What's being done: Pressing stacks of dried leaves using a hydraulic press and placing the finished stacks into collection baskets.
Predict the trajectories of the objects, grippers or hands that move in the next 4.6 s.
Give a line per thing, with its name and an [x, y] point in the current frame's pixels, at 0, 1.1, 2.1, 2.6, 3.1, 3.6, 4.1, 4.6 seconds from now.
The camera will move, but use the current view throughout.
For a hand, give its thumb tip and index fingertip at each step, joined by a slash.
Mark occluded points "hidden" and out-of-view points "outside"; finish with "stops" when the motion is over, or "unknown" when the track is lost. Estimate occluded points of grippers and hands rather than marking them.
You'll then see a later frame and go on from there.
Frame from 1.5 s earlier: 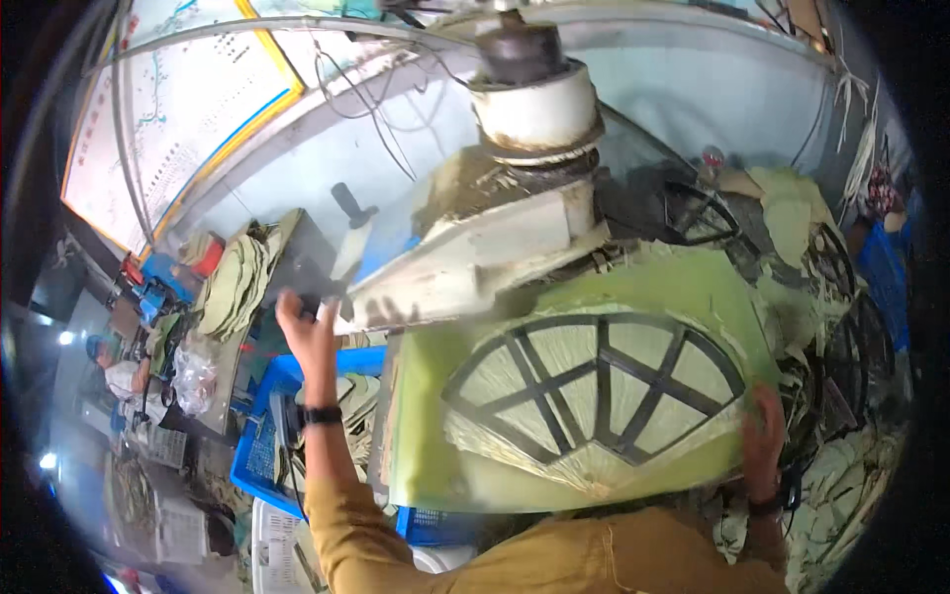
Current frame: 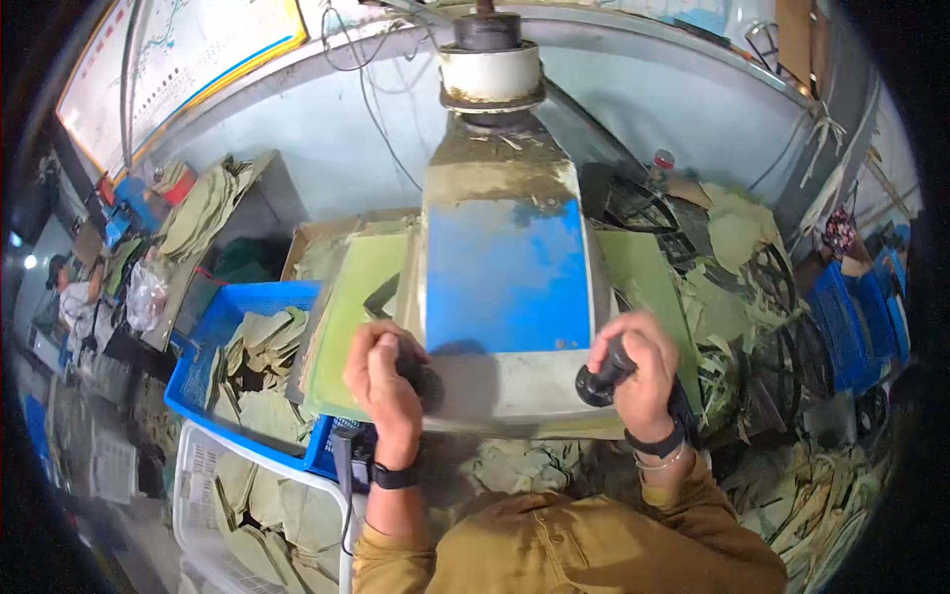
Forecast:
white and blue press swing head: [505, 275] [438, 275] [420, 183] stops
large black fan-shaped cutting die: [510, 320] [510, 320] [510, 320] [510, 320] [510, 320] [501, 316] [511, 360] [513, 322]
stack of dried fan-shaped leaves: [507, 333] [507, 333] [507, 333] [507, 333] [507, 333] [507, 333] [497, 362] [507, 337]
bunch of leaf trimmings: hidden hidden [461, 274] [662, 303] hidden [825, 507] [825, 507] hidden
left hand: [382, 337]/[402, 336] [270, 284]/[285, 297] [451, 380]/[444, 394] [587, 392]/[591, 378] [519, 346]/[510, 340] [469, 387]/[468, 362] [438, 424]/[440, 409] [437, 402]/[422, 383]
right hand: [631, 334]/[609, 335] [485, 402]/[465, 348] [525, 296]/[533, 284] [674, 402]/[683, 356] unknown

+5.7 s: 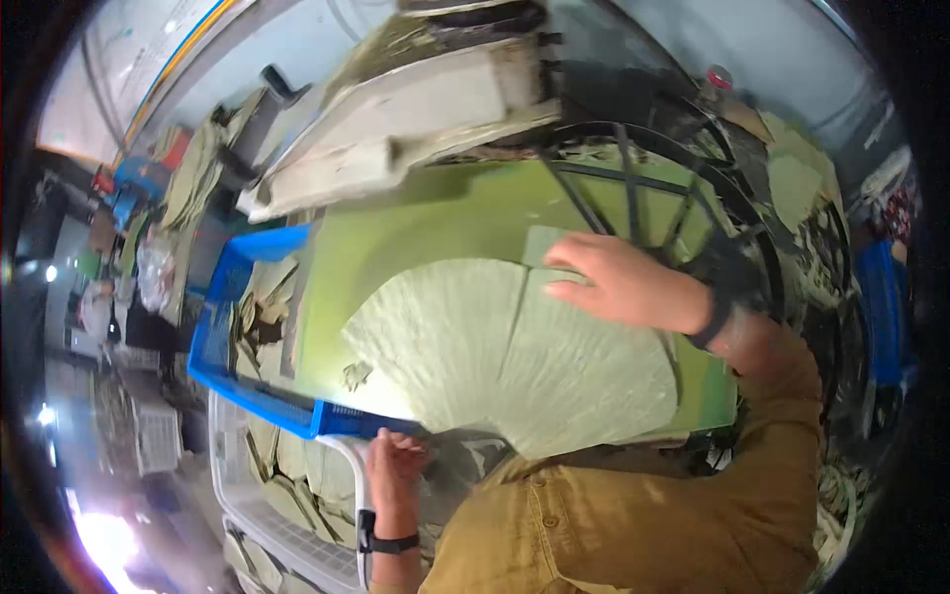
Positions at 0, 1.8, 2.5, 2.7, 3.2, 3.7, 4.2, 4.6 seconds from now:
stack of dried fan-shaped leaves: [512, 353] [537, 381] [390, 517] [333, 572] [331, 593] outside outside outside
left hand: [377, 433]/[396, 439] [486, 443]/[483, 421] [373, 553]/[357, 503] [342, 585]/[332, 556] outside outside outside outside
right hand: [557, 291]/[557, 261] [595, 330]/[584, 319] [506, 512]/[479, 390] [390, 570]/[343, 481] [320, 583]/[305, 552] outside/[297, 584] outside outside

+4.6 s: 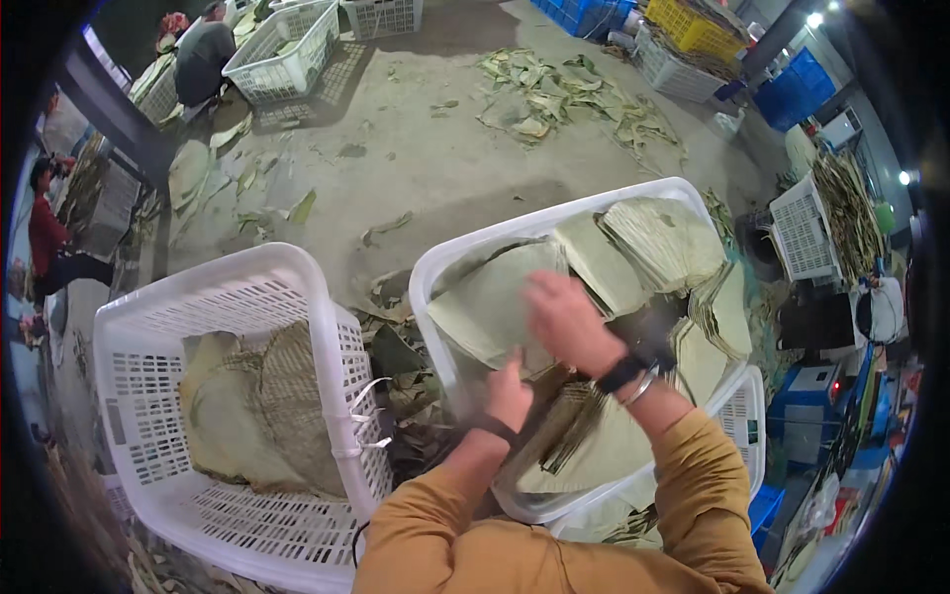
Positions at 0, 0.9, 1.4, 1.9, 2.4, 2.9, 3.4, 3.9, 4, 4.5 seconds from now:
stack of dried fan-shaped leaves: [304, 401] [304, 401] [304, 401] [334, 408] [302, 420] [280, 421] [483, 590] hidden hidden outside
left hand: [508, 374]/[502, 352] [434, 515]/[435, 502] [285, 460]/[271, 448] [305, 465]/[293, 445] [302, 461]/[290, 446] [288, 465]/[281, 442] outside unknown
right hand: [522, 315]/[516, 287] [436, 391]/[427, 368] [241, 382]/[245, 365] [358, 404]/[377, 377] [296, 453]/[295, 439] [289, 459]/[296, 448] outside unknown

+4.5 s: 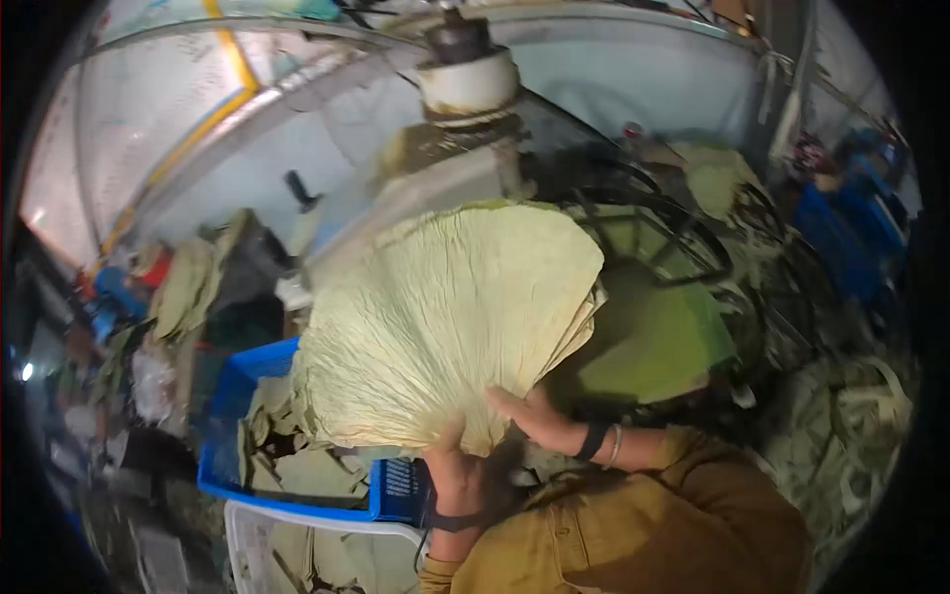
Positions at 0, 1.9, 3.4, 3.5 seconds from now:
large black fan-shaped cutting die: [653, 238] [706, 193] [702, 201] [702, 201]
stack of dried fan-shaped leaves: [453, 327] [506, 376] [560, 341] [559, 345]
left hand: [462, 415]/[437, 396] [459, 453]/[490, 470] [545, 396]/[547, 400] [542, 398]/[543, 402]
right hand: [492, 393]/[488, 380] [731, 222]/[734, 215] [799, 323]/[803, 314] [805, 320]/[809, 307]

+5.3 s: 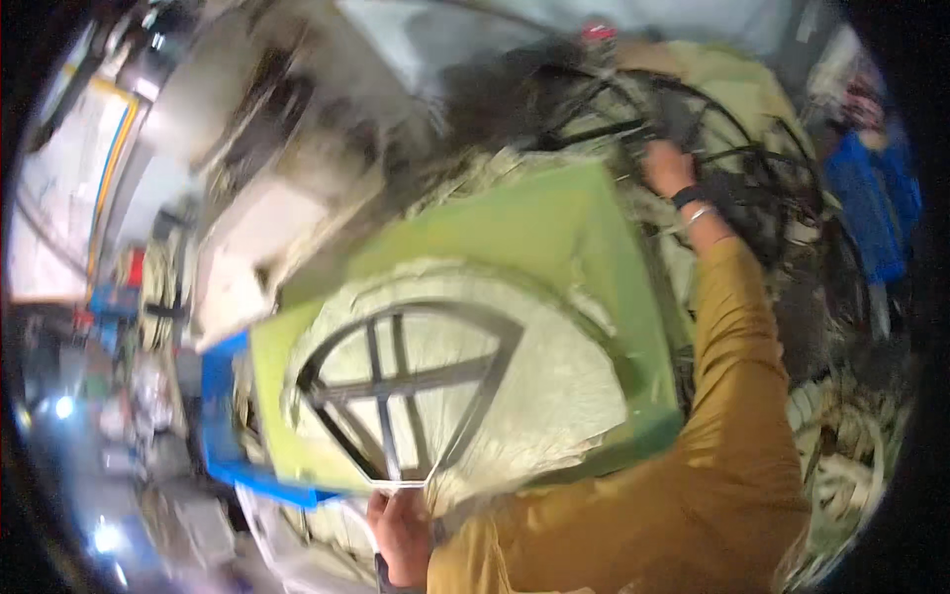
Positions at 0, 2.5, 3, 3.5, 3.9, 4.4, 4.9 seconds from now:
left hand: [404, 497]/[401, 484] [540, 447]/[566, 386] [659, 466]/[690, 404] [687, 468]/[716, 408] [649, 461]/[677, 394] [193, 362]/[202, 319] [272, 459]/[285, 447]
right hand: [651, 161]/[653, 155] [504, 365]/[512, 320] [359, 439]/[357, 400] [381, 444]/[382, 432] [396, 455]/[383, 436] [273, 527]/[264, 491] [398, 467]/[393, 446]

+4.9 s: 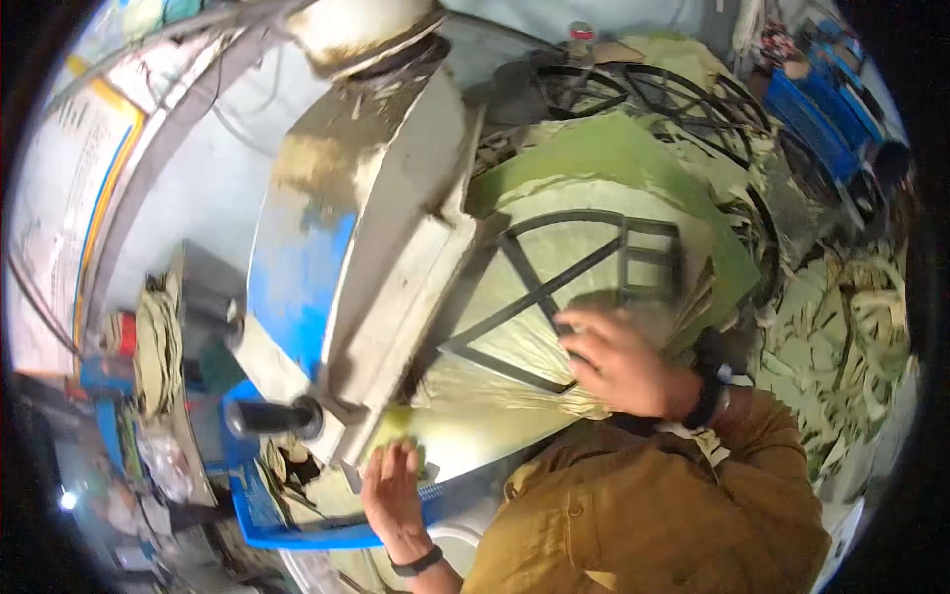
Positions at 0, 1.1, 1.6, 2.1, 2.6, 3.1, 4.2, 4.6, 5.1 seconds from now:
small black rectangular cutting die: [650, 264] [650, 264] [644, 271] [650, 269] [630, 262] hidden hidden hidden [620, 160]
bunch of leaf trimmings: hidden [521, 210] [793, 234] [874, 331] [874, 331] [874, 331] [874, 331] [874, 331] hidden
left hand: [369, 465]/[381, 448] [564, 290]/[584, 273] [622, 308]/[611, 272] [658, 329]/[657, 299] [639, 323]/[637, 303] [599, 318]/[580, 290] [634, 305]/[618, 278] [609, 324]/[587, 302] [569, 399]/[547, 381]
right hand: [574, 367]/[566, 340] [671, 334]/[650, 349] [858, 262]/[853, 261] unknown

